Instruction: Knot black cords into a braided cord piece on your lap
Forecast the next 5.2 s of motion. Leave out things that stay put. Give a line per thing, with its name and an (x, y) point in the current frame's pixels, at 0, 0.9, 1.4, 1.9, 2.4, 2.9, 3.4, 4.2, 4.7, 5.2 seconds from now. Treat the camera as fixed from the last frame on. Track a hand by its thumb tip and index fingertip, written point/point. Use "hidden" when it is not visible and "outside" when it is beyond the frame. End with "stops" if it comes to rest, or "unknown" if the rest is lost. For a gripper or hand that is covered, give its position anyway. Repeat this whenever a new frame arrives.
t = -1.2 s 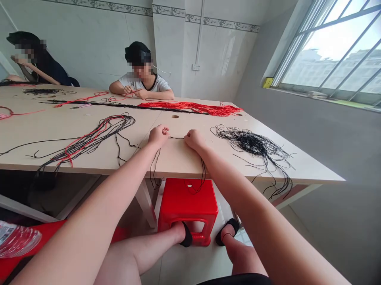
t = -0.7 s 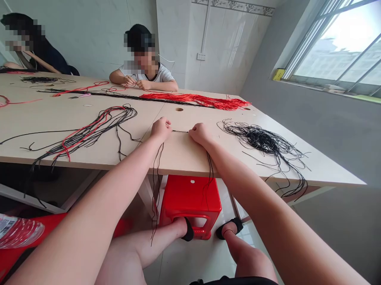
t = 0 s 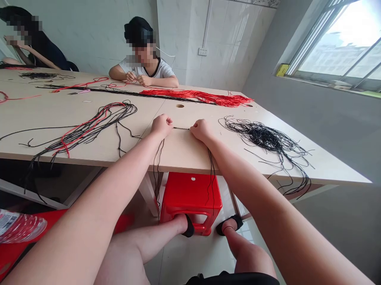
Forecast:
black knotted cord piece: (182, 128) outside hidden hidden hidden hidden hidden hidden hidden hidden
left hand: (171, 128)/(173, 124) outside/(216, 253) unknown
right hand: (194, 130)/(193, 130) outside unknown

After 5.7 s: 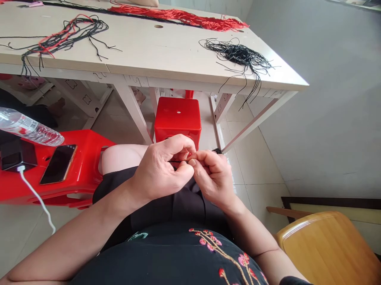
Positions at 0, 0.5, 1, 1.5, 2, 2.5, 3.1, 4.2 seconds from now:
left hand: (187, 164)/(194, 162) (187, 165)/(185, 157) (188, 164)/(184, 157) (191, 166)/(186, 159) (187, 164)/(190, 161) (192, 163)/(186, 156) (187, 163)/(183, 153) (186, 165)/(182, 145)
right hand: (191, 161)/(188, 166) (195, 156)/(189, 158) (194, 163)/(190, 164) (196, 162)/(193, 164) (195, 162)/(194, 163) (195, 162)/(194, 165) (194, 164)/(193, 166) (191, 161)/(190, 163)

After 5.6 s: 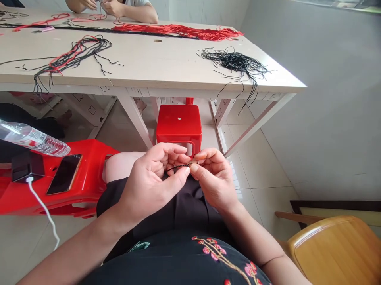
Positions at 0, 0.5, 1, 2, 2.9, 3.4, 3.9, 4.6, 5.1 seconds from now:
black knotted cord piece: (189, 165) (178, 158) (181, 162) (184, 165) (184, 164) (185, 154) (186, 161) (183, 166) (188, 167)
left hand: (187, 169)/(185, 153) (166, 152)/(157, 147) (179, 164)/(177, 153) (181, 167)/(175, 157) (182, 165)/(181, 149) (162, 151)/(154, 139) (186, 162)/(183, 151) (181, 166)/(182, 151) (185, 168)/(187, 168)
right hand: (192, 166)/(199, 161) (201, 167)/(204, 165) (183, 166)/(183, 165) (191, 162)/(195, 168) (187, 167)/(191, 173) (229, 156)/(230, 158) (185, 171)/(188, 167) (187, 172)/(183, 168) (192, 167)/(193, 175)

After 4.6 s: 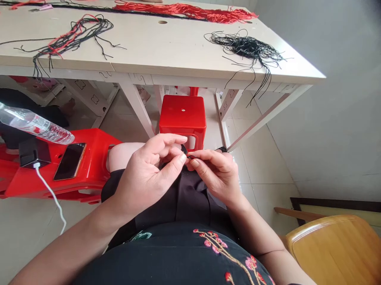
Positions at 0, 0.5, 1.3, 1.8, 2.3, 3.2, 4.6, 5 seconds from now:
black knotted cord piece: (187, 157) (192, 158) (191, 159) (190, 160) (190, 149) (197, 147) (195, 149) (185, 147)
left hand: (185, 157)/(186, 142) (189, 160)/(191, 160) (190, 161)/(194, 161) (188, 159)/(187, 165) (163, 144)/(160, 149) (191, 139)/(189, 146) (190, 144)/(189, 149) (179, 136)/(178, 142)
right hand: (191, 163)/(187, 159) (197, 158)/(197, 167) (194, 158)/(196, 166) (192, 161)/(196, 168) (235, 152)/(235, 156) (184, 173)/(205, 147) (192, 156)/(194, 143) (196, 161)/(191, 158)

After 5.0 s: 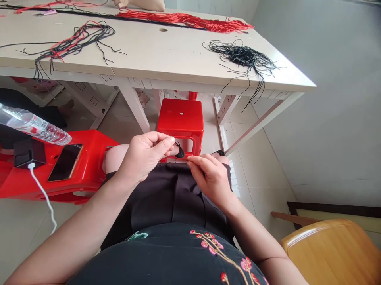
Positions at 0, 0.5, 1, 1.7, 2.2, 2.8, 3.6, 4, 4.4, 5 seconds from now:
black knotted cord piece: (180, 150) (182, 150) (181, 152) (180, 152) (177, 150) (178, 148) (184, 150) (183, 148) (184, 147) (186, 144)
left hand: (175, 139)/(174, 145) (183, 146)/(178, 143) (185, 150)/(184, 144) (185, 160)/(179, 153) (181, 149)/(178, 142) (180, 143)/(178, 142) (187, 147)/(184, 149) (180, 142)/(179, 142) (182, 144)/(179, 144) (183, 143)/(181, 142)
right hand: (191, 164)/(187, 161) (186, 151)/(184, 154) (187, 154)/(182, 155) (182, 153)/(180, 157) (179, 156)/(176, 150) (180, 159)/(187, 151) (184, 146)/(186, 147) (186, 146)/(182, 150) (180, 152)/(188, 150) (182, 150)/(183, 151)

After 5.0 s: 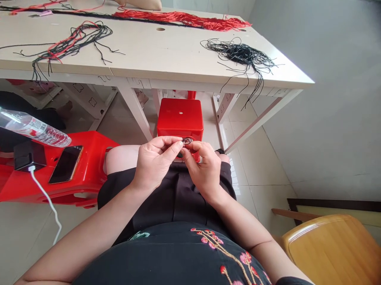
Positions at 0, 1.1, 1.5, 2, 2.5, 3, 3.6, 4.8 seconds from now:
black knotted cord piece: (186, 142) (182, 148) (177, 145) (183, 144) (180, 143) (181, 142) (181, 142) (182, 146)
left hand: (184, 142)/(182, 141) (176, 137)/(175, 136) (164, 128)/(162, 127) (176, 138)/(174, 135) (175, 135)/(173, 134) (177, 137)/(175, 134) (179, 140)/(178, 137) (185, 145)/(180, 146)
right hand: (183, 149)/(183, 150) (194, 175)/(192, 167) (239, 217)/(220, 187) (174, 168)/(185, 156) (180, 169)/(179, 165) (180, 152)/(182, 153) (180, 155)/(177, 157) (188, 139)/(191, 129)

